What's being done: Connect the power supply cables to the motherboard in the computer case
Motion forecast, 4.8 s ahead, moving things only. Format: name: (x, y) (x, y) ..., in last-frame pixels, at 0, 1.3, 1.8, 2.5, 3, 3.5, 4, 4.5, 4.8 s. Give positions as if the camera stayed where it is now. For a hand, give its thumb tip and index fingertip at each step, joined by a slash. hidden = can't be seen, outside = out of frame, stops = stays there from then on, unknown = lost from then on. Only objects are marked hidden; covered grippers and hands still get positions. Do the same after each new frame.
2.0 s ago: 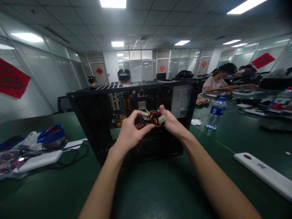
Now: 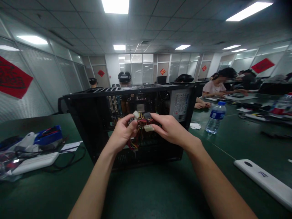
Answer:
bundle of multicolored power supply cables: (141, 125) (139, 127) (155, 120) (153, 118) (159, 117) (137, 127) (145, 125) (139, 125) (129, 128)
left hand: (141, 121)/(140, 122) (133, 115)/(141, 114) (153, 127)/(148, 113) (134, 116)/(130, 108) (140, 117)/(139, 112) (131, 114)/(127, 114) (155, 130)/(136, 114) (139, 122)/(130, 109) (122, 116)/(124, 113)
right hand: (148, 126)/(145, 122) (139, 132)/(136, 114) (156, 124)/(152, 107) (149, 118)/(157, 107) (165, 104)/(174, 102) (126, 138)/(136, 117) (157, 112)/(144, 124) (149, 120)/(142, 118) (139, 132)/(137, 126)

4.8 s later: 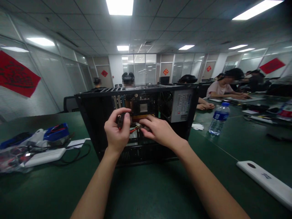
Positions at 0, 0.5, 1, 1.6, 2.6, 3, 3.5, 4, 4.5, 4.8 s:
bundle of multicolored power supply cables: (133, 126) (132, 125) (152, 123) (157, 123) (160, 130) (164, 121) (143, 127) (146, 134) (143, 132) (147, 130)
left hand: (127, 114)/(128, 111) (129, 109)/(125, 104) (150, 119)/(152, 109) (154, 125)/(155, 109) (151, 128)/(158, 116) (160, 137)/(153, 102) (132, 129)/(153, 145) (137, 135)/(155, 138) (147, 142)/(148, 139) (147, 148)/(145, 132)
right hand: (142, 130)/(140, 124) (146, 130)/(147, 132) (150, 119)/(146, 118) (155, 121)/(153, 115) (168, 137)/(172, 130) (167, 114)/(179, 107) (164, 137)/(159, 116) (155, 135)/(144, 133) (150, 139)/(142, 132) (161, 127)/(156, 120)

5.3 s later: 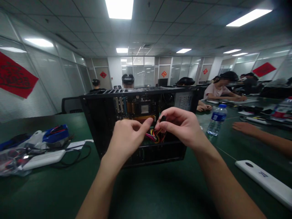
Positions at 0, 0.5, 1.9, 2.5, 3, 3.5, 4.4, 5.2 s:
bundle of multicolored power supply cables: (154, 134) (151, 134) (147, 130) (145, 133) stops
left hand: (152, 120)/(146, 134) (140, 127)/(134, 141) (147, 114)/(147, 116) (142, 123)/(142, 126) (144, 125)/(144, 130) (145, 129)/(142, 133) (143, 127)/(143, 131) (144, 127)/(143, 130)
right hand: (158, 127)/(160, 122) (169, 107)/(166, 105) (151, 117)/(148, 115) (149, 124)/(149, 128) (151, 126)/(150, 129) (147, 126)/(147, 128) stops

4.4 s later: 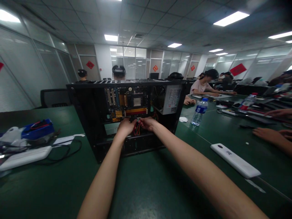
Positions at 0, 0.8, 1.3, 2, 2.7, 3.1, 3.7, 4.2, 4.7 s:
left hand: (135, 120)/(135, 123) (136, 120)/(135, 122) (139, 118)/(142, 113) (135, 115)/(137, 119) (143, 122)/(142, 124) (139, 117)/(140, 124) (141, 119)/(143, 122) (138, 122)/(139, 129) (134, 123)/(134, 128)
right hand: (139, 117)/(138, 120) (139, 117)/(138, 120) (141, 113)/(139, 114) (147, 113)/(146, 115) (142, 117)/(143, 120) (144, 115)/(144, 118) (144, 116)/(142, 115) (141, 117)/(140, 118) (140, 118)/(143, 122)

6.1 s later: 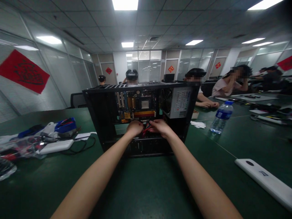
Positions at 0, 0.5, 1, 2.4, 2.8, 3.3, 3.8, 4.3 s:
left hand: (143, 124)/(143, 129) (143, 125)/(143, 128) (146, 124)/(142, 127) (143, 122)/(141, 124) (143, 122)/(140, 123) (142, 121)/(140, 123) (111, 135)/(98, 128) (105, 129)/(105, 133)
right hand: (148, 123)/(151, 124) (146, 121)/(147, 124) (147, 121)/(145, 124) (150, 123)/(149, 124) (152, 123)/(150, 124) (151, 122)/(149, 124) (183, 129)/(197, 120) (182, 121)/(180, 122)

